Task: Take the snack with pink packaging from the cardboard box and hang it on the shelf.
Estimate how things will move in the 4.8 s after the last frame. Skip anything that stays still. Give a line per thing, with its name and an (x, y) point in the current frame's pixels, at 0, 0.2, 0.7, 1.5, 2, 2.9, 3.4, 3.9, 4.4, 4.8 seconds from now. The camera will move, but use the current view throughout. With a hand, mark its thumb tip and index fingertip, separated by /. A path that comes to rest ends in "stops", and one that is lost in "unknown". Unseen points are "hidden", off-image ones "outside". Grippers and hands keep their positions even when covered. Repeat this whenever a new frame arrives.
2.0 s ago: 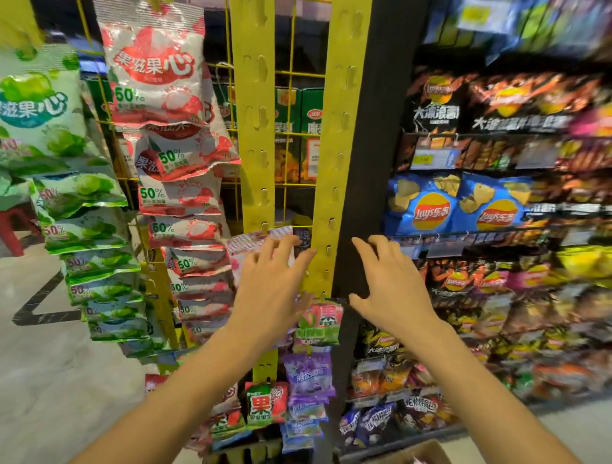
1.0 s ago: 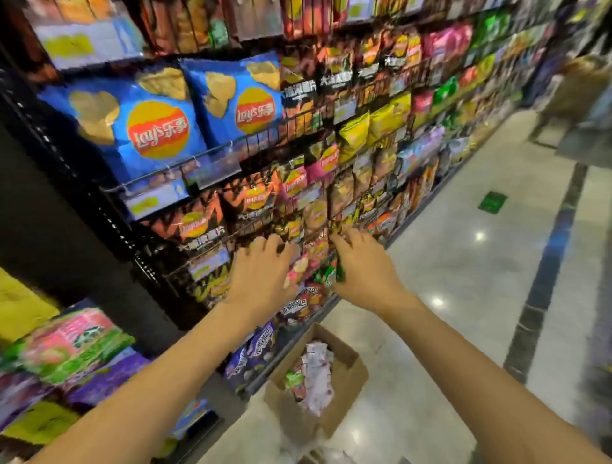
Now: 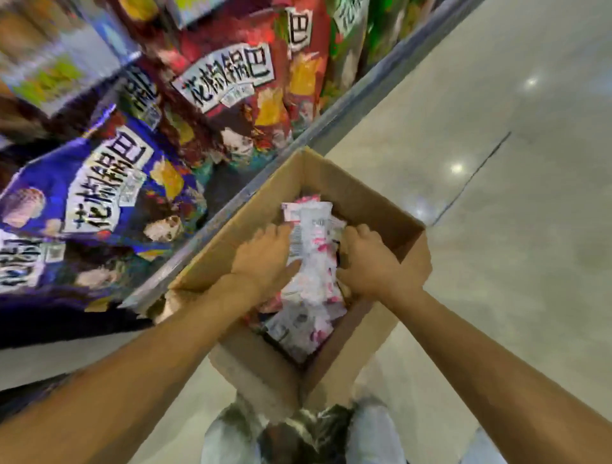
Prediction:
pink and white gummy packet: hidden hidden (291, 246) (286, 269) (282, 278) (292, 272) (247, 267) hidden hidden hidden
pink and white gummy packet: (311, 232) (311, 232) (311, 236) (308, 247) (319, 257) (332, 248) (341, 231) hidden hidden hidden
left hand: (301, 259)/(289, 223) (307, 245)/(290, 218) (304, 240)/(298, 233) (286, 276)/(274, 238) (278, 254)/(275, 255) (293, 275)/(288, 260) (248, 255)/(251, 244) unknown
right hand: (334, 265)/(344, 236) (322, 242)/(335, 213) (328, 236)/(327, 217) (314, 248)/(317, 216) (333, 243)/(326, 230) (331, 262)/(336, 250) (339, 257)/(335, 237) unknown

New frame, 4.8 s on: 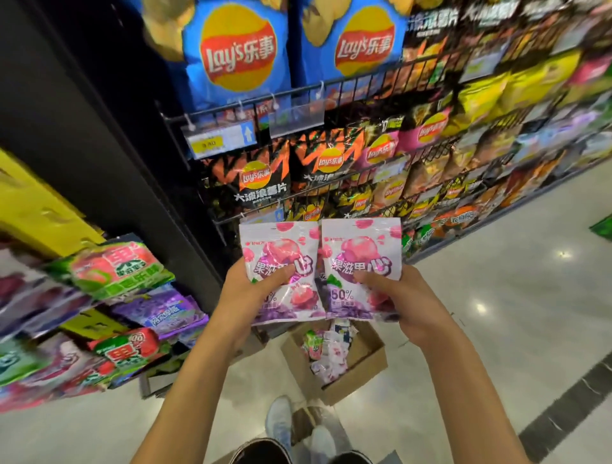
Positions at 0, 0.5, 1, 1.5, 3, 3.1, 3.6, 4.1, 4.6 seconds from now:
pink and white gummy packet: (281, 272) (211, 305) outside outside outside outside outside hidden hidden
pink and white gummy packet: (361, 268) (303, 272) (126, 311) outside outside outside outside outside outside
left hand: (293, 268)/(286, 250) (223, 297)/(208, 275) outside outside outside outside outside unknown
right hand: (355, 274)/(357, 274) (292, 280)/(288, 258) (112, 331)/(109, 302) outside outside outside outside unknown

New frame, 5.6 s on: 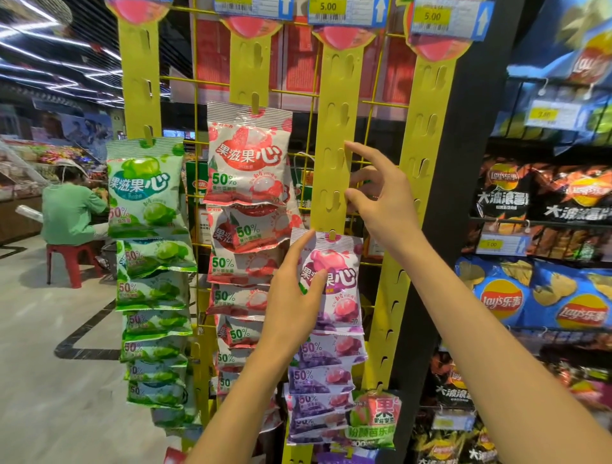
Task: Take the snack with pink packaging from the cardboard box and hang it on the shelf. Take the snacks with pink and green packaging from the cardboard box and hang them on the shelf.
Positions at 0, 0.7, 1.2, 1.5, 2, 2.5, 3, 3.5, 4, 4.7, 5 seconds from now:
pink and white gummy packet: (329, 281) (328, 281) (325, 282) (310, 281) stops
left hand: (326, 266)/(314, 229) (331, 290)/(319, 240) (323, 310)/(319, 255) (335, 312)/(339, 263) (499, 396)/(501, 342) outside outside outside outside outside outside
right hand: (348, 187)/(351, 140) (344, 190)/(349, 141) (356, 225)/(356, 179) (386, 268)/(384, 222) (548, 397)/(548, 327) outside outside outside outside outside outside

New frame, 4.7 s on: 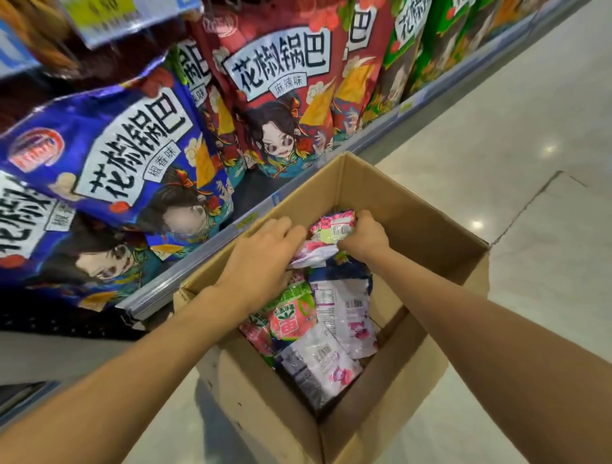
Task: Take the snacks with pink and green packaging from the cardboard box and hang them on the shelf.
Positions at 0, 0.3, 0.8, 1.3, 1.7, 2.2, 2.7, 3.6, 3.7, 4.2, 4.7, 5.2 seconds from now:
pink and white gummy packet: (310, 254) (297, 301) (298, 305) (298, 297) (297, 294) hidden hidden hidden hidden hidden hidden hidden
pink and green guava candy packet: (335, 241) (332, 248) (348, 277) (344, 277) (355, 273) hidden hidden hidden hidden hidden hidden hidden
left hand: (284, 271)/(295, 250) (288, 341)/(292, 301) (298, 298)/(275, 270) (299, 300)/(280, 263) (298, 289)/(296, 270) (146, 133)/(179, 62) unknown
right hand: (336, 245)/(354, 225) (335, 247)/(340, 239) (366, 267)/(344, 267) (338, 292)/(359, 268) (353, 286)/(356, 267) (543, 230)/(490, 161) unknown

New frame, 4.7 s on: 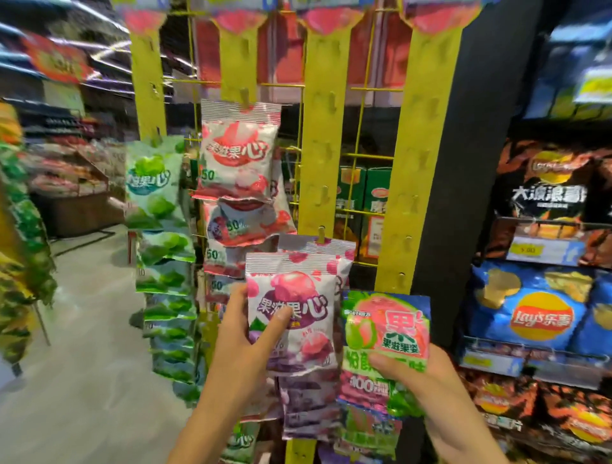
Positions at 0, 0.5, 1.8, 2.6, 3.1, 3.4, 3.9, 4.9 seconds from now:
pink and white gummy packet: (292, 312) (316, 238) (311, 241) stops
pink and green guava candy packet: (384, 352) (369, 329) (374, 335) (425, 382) (451, 430) (444, 442) (410, 427) (389, 444)
left hand: (290, 306)/(264, 278) (315, 226)/(302, 204) (318, 246)/(285, 208) (307, 291)/(285, 242) (373, 352)/(380, 318) (386, 348)/(379, 298) (391, 329)/(383, 319) (392, 330)/(380, 325)
right hand: (366, 358)/(365, 335) (349, 340)/(352, 323) (359, 354)/(363, 329) (407, 390)/(409, 364) (435, 437)/(434, 406) (430, 452)/(428, 421) (395, 437)/(395, 410) (374, 453)/(374, 430)

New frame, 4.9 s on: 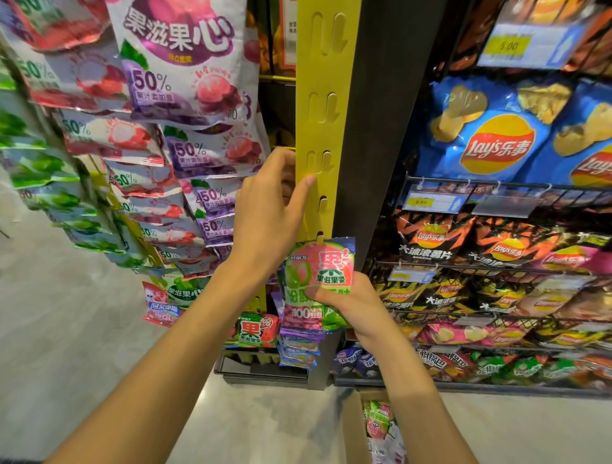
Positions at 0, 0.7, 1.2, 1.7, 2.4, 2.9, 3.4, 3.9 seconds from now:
pink and green guava candy packet: (318, 284) (315, 271) (315, 268) (322, 255) (322, 255) (322, 255) hidden hidden
left hand: (317, 170)/(305, 168) (306, 170)/(298, 164) (295, 194)/(285, 141) (308, 272)/(321, 238) (433, 351)/(447, 317) (525, 442)/(537, 408) (462, 410)/(467, 394) (385, 418)/(390, 412)
right hand: (304, 293)/(307, 274) (319, 271)/(324, 274) (312, 273)/(330, 264) (332, 294)/(363, 257) (468, 396)/(505, 348) outside/(609, 451) outside/(526, 445) (415, 451)/(425, 434)

